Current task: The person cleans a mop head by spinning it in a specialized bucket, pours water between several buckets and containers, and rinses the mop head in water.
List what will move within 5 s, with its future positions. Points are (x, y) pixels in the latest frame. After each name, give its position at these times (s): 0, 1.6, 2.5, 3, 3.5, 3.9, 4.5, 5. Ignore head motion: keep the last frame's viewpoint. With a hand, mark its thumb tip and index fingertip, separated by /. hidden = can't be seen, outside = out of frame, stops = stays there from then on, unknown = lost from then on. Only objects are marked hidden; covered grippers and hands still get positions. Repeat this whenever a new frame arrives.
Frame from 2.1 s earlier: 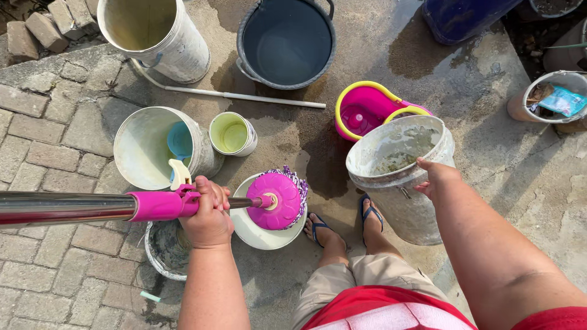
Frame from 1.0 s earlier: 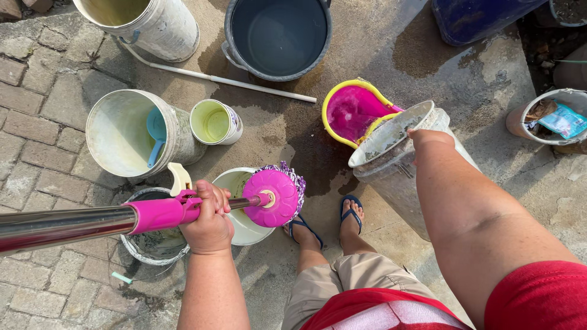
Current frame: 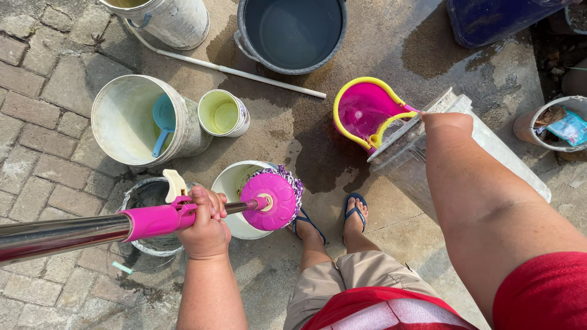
pink spin mop with steel handle: (231, 208) (164, 266) hidden hidden (218, 273) (177, 293) (160, 257) (241, 240)
large stained white bucket: (431, 160) (306, 116) (285, 114) stops
small white paint pail: (223, 114) (223, 114) (237, 123) (233, 121) (233, 132) (225, 142) (330, 156) (416, 168)
left hand: (194, 184)/(207, 211) (108, 300)/(140, 304) unknown
right hand: (421, 113)/(447, 126) (338, 152)/(341, 149) (257, 136)/(262, 137) (256, 136)/(258, 131) (257, 147)/(260, 144) (255, 158)/(259, 153) (354, 169)/(356, 168) (442, 166)/(446, 167)

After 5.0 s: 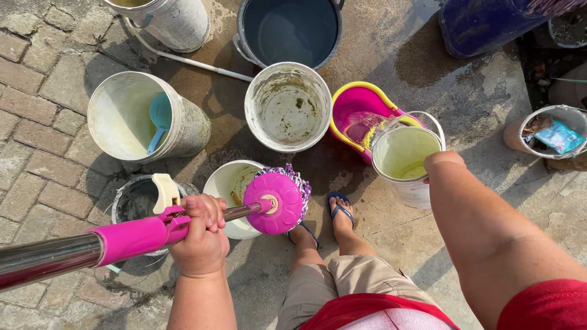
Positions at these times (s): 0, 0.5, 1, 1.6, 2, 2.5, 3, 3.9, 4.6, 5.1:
pink spin mop with steel handle: (232, 213) (261, 210) (262, 210) (257, 224) (253, 242) (249, 273) (256, 254) (266, 224) (363, 130) (440, 24)
small white paint pail: (409, 165) (428, 160) (432, 168) (382, 161) (329, 183) (312, 185) (317, 168) stops
left hand: (188, 197)/(205, 225) (221, 196)/(233, 223) (228, 199)/(241, 226) (220, 218)/(234, 242) (222, 256)/(234, 274) (213, 306)/(218, 315) (232, 281)/(231, 291) (242, 215)/(249, 226) (366, 110)/(349, 104) (414, 40)/(403, 14)
right hand: (436, 165)/(440, 167) (453, 147)/(457, 133) (451, 147)/(456, 129) (405, 170)/(411, 159) (354, 188)/(356, 177) (337, 189)/(341, 181) (310, 128)/(322, 123) (333, 140)/(325, 136) outside outside

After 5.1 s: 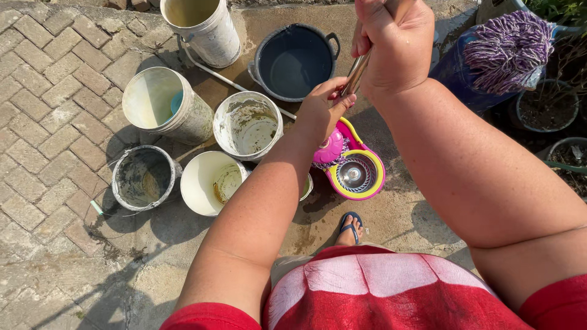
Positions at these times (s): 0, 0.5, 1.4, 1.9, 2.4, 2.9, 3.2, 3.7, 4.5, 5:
pink spin mop with steel handle: (347, 92) (374, 88) (371, 46) (389, 30) (376, 68) (362, 105) (363, 110) (341, 70) (365, 84) (358, 106)
left hand: (353, 100)/(349, 82) (379, 96)/(375, 74) (387, 49)/(377, 35) (387, 65)/(385, 67) (371, 102)/(367, 85) (358, 134)/(348, 115) (354, 134)/(335, 117) (355, 65)/(338, 61) (341, 32)/(307, 4) (291, 126)/(287, 119)
right hand: (365, 2)/(367, 25) (383, 32)/(393, 45) outside/(376, 1) outside/(383, 11) (361, 48)/(368, 59) (357, 79)/(365, 85) (361, 84)/(369, 90) (377, 67)/(369, 45) (355, 48)/(370, 57) (357, 81)/(365, 89)

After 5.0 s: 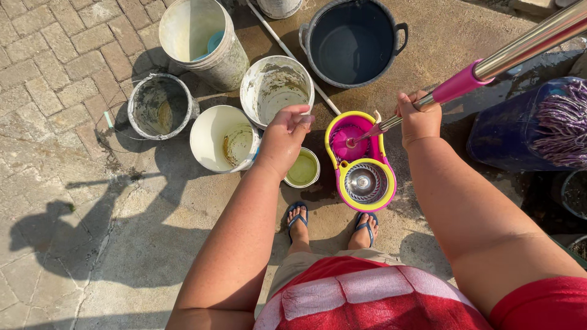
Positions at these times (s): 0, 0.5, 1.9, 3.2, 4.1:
pink spin mop with steel handle: (390, 123) (398, 102) (407, 101) (378, 93) (345, 108)
left hand: (309, 119)/(308, 110) (402, 109)/(376, 55) (349, 132)/(332, 109) (393, 99)/(378, 95) outside
right hand: (400, 96)/(404, 108) (373, 98)/(376, 101) (428, 50)/(439, 55) (452, 72)/(475, 9) (328, 130)/(336, 119)

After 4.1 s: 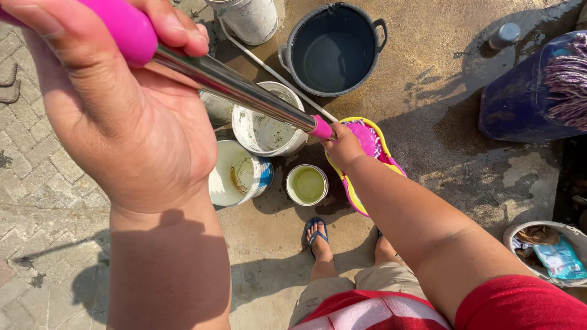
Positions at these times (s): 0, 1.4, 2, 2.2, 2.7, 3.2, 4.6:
pink spin mop with steel handle: (316, 126) (281, 149) (281, 150) (280, 151) (281, 143) (280, 138) (267, 169)
pink and yellow spin mop bucket: (371, 160) (371, 160) (368, 167) (370, 156) (391, 142) (410, 140) (414, 139)
left hand: (137, 67)/(138, 35) (243, 144)/(250, 149) (222, 158)/(252, 160) (222, 164)/(252, 164) (233, 152)/(252, 155) (240, 140)/(253, 144) (220, 179)/(243, 179)
right hand: (318, 143)/(324, 130) (394, 222)/(399, 223) (394, 221)/(395, 227) (400, 201)/(404, 209) (427, 161)/(428, 167) (436, 127)/(438, 124) (427, 156)/(436, 154)

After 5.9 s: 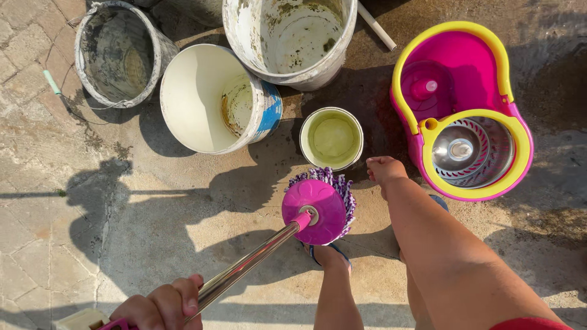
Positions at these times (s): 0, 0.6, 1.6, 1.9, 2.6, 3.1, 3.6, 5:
pink spin mop with steel handle: (234, 271) (217, 259) (229, 233) (248, 230) (253, 218) (230, 230) (158, 215) (268, 163)
small white paint pail: (331, 138) (326, 139) (477, 152) (500, 157) (522, 159) (526, 141) (532, 30) outside
left hand: (127, 320)/outside (146, 303)/(145, 321) (142, 296)/(184, 262) (166, 284)/(208, 254) (177, 291)/(212, 252) (107, 309)/(179, 263) (67, 245)/(119, 220) (228, 176)/(228, 174)
right hand: (367, 161)/(370, 160) (347, 149)/(356, 139) (506, 115)/(512, 99) (523, 104)/(523, 87) (538, 90)/(529, 70) (560, 75)/(549, 51) (552, 76)/outside outside

